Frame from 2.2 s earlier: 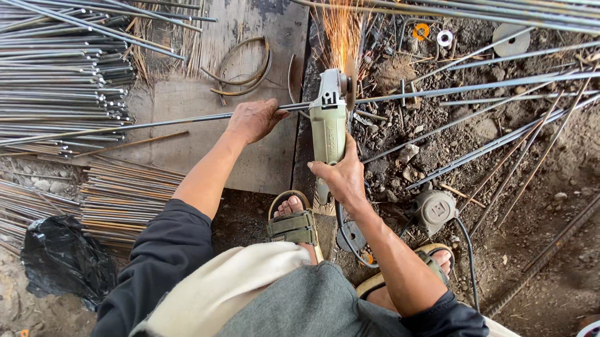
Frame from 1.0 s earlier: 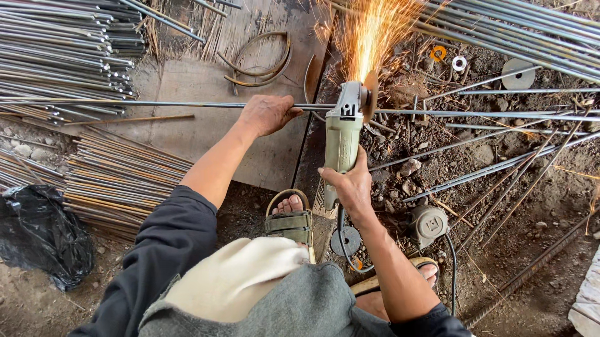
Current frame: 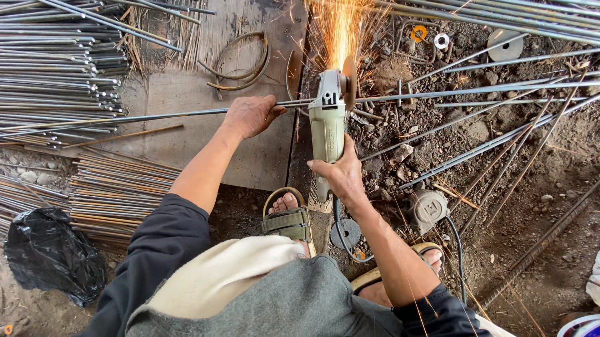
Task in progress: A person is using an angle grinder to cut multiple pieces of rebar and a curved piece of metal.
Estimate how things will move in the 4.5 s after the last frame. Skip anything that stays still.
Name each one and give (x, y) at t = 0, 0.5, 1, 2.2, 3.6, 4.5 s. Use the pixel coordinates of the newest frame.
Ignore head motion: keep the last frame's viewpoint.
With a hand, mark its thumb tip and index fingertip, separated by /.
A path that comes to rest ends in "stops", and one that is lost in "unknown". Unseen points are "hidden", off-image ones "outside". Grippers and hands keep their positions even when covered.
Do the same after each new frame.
pale green angle grinder: (328, 124) (329, 126) (330, 127) (329, 124) (395, 102) outside
straight thin steel rod: (173, 114) (178, 113) (179, 114) (184, 113) (227, 109) (227, 109)
long thin steel rebar: (459, 92) (461, 92) (458, 92) (458, 90) outside outside
left hand: (285, 112)/(269, 114) (285, 111)/(269, 115) (285, 111)/(269, 115) (285, 111)/(268, 117) (350, 191)/(350, 179) (311, 182)/(308, 189)
right hand: (312, 169)/(344, 139) (311, 170)/(342, 141) (312, 173)/(341, 143) (311, 168)/(340, 139) (355, 140)/(394, 116) (553, 170)/outside

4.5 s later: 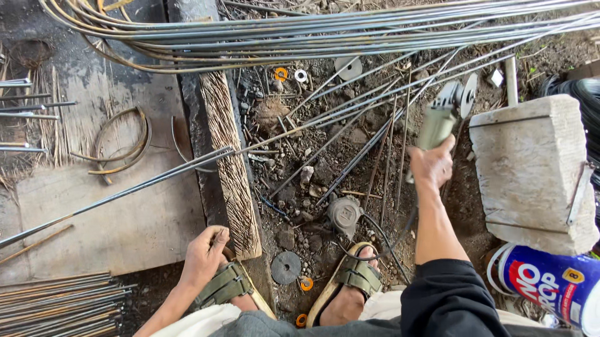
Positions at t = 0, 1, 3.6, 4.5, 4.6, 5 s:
pale green angle grinder: (440, 120) (425, 130) hidden hidden hidden hidden
straight thin steel rod: (108, 199) (108, 199) (108, 199) (108, 199) (108, 199) (76, 284)
thin steel rebar piece: (112, 199) (112, 199) (19, 223) outside outside outside
left hand: (227, 236)/(229, 243) (135, 205)/(149, 211) outside/(5, 211) (31, 142)/(37, 150) (81, 137)/(78, 149) (78, 116)/(74, 141)

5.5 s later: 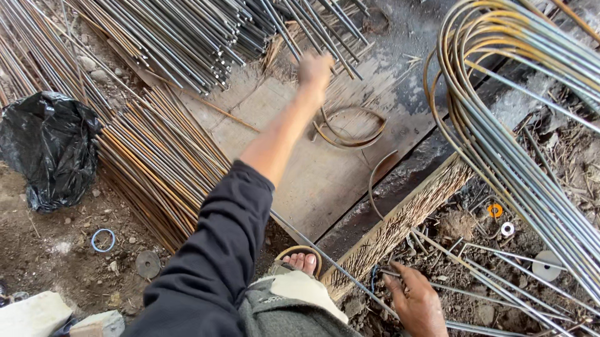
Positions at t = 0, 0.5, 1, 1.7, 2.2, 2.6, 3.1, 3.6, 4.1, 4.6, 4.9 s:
straight thin steel rod: (277, 216) (260, 198) (254, 169) (300, 156) (334, 212) (327, 240) (358, 261) (331, 250) (359, 212) (411, 220) (412, 216)
long thin steel rebar: (483, 279) (483, 279) (483, 279) (483, 279) (483, 279) (483, 279) (503, 271) (444, 227) stops
left hand: (331, 67)/(326, 75) (286, 133)/(272, 145) (282, 204)/(278, 199) (314, 176)/(306, 169) (383, 251)/(385, 234) (451, 281)/(438, 272) (458, 250)/(447, 251) (321, 255)/(315, 231) (369, 211)/(363, 209) (403, 213)/(408, 202) (404, 213)/(385, 203)
right hand: (386, 287)/(392, 265) (355, 287)/(365, 271) (410, 290)/(415, 291) outside (505, 290)/(485, 281) (510, 307)/(498, 305) (497, 315)/(497, 313) (514, 310)/(518, 313) (574, 305)/(574, 302) (564, 298)/(562, 296) (559, 293)/(556, 292)

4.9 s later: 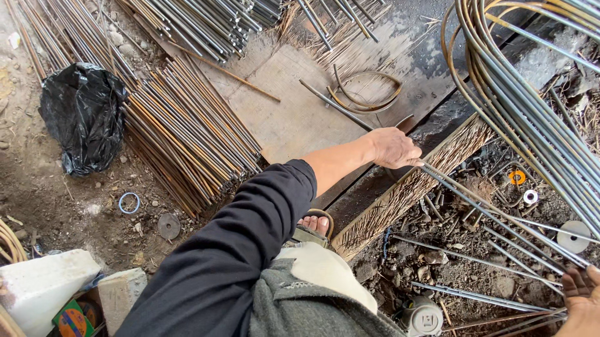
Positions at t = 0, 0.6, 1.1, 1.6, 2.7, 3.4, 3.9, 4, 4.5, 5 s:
straight thin steel rod: (431, 169) (428, 167) (412, 174) (411, 183) (375, 137) (313, 80) (305, 92) stops
long thin steel rebar: (469, 198) (474, 204) (507, 234) (583, 295) (558, 268) (494, 216) (498, 227) (487, 222) (483, 224) (498, 227)
left hand: (422, 171)/(403, 164) (428, 167)/(405, 162) (397, 170)/(377, 161) (329, 127)/(330, 104) (321, 109)/(312, 102) (273, 75)/(280, 67) (349, 141)/(345, 134) (335, 128)/(327, 121) (299, 105)/(298, 95) (306, 108)/(301, 96)
right hand: (594, 267)/(591, 266) (580, 264)/(575, 273) outside/(590, 270) (513, 250)/(490, 235) (487, 231)/(511, 236) (424, 174)/(445, 199) (465, 160)/(477, 159) (562, 211)/(572, 204) outside outside

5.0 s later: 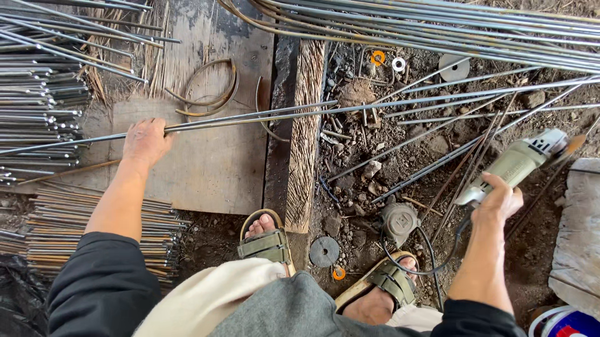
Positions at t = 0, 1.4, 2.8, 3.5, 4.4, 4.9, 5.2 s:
pale green angle grinder: (517, 163) (336, 131) stops
straight thin steel rod: (164, 129) (182, 140) (169, 141) (184, 137) (188, 138) (186, 139) (183, 139)
long thin steel rebar: (403, 103) (424, 102) (418, 103) (424, 103) (428, 102) (425, 103) (422, 103)
left hand: (176, 140)/(163, 133) (262, 128)/(251, 124) (263, 127)/(250, 127) stops
right hand: (484, 180)/(506, 182) (315, 173)/(347, 143) (315, 173)/(345, 146) (318, 179)/(345, 150) (315, 173)/(341, 143) stops

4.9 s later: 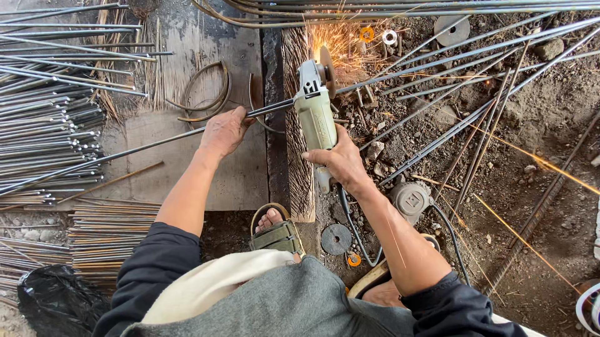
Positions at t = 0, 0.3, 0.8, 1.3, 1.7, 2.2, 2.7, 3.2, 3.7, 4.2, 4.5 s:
pale green angle grinder: (316, 117) (315, 117) (314, 117) (314, 115) (313, 114) (314, 112) (314, 113) (348, 91) (381, 96) (510, 85) (554, 108)
long thin steel rebar: (408, 71) (404, 71) (406, 72) (405, 71) (405, 71) (403, 69) (403, 67) (447, 53) stops
left hand: (253, 123)/(241, 127) (253, 124)/(240, 127) (252, 124)/(240, 127) (251, 123)/(241, 126) (252, 123)/(241, 126) (252, 123)/(242, 125) (251, 123)/(241, 126) (320, 190)/(323, 168) (348, 184)/(351, 195) (290, 182)/(295, 186) (269, 190)/(276, 193)
right hand: (299, 159)/(326, 128) (297, 157)/(326, 127) (297, 158)/(326, 128) (299, 157)/(326, 127) (299, 156)/(326, 125) (299, 154)/(324, 125) (298, 154)/(323, 125) (313, 136)/(351, 106) (341, 136)/(380, 114) (457, 119)/(509, 109) (508, 139)/(563, 137)

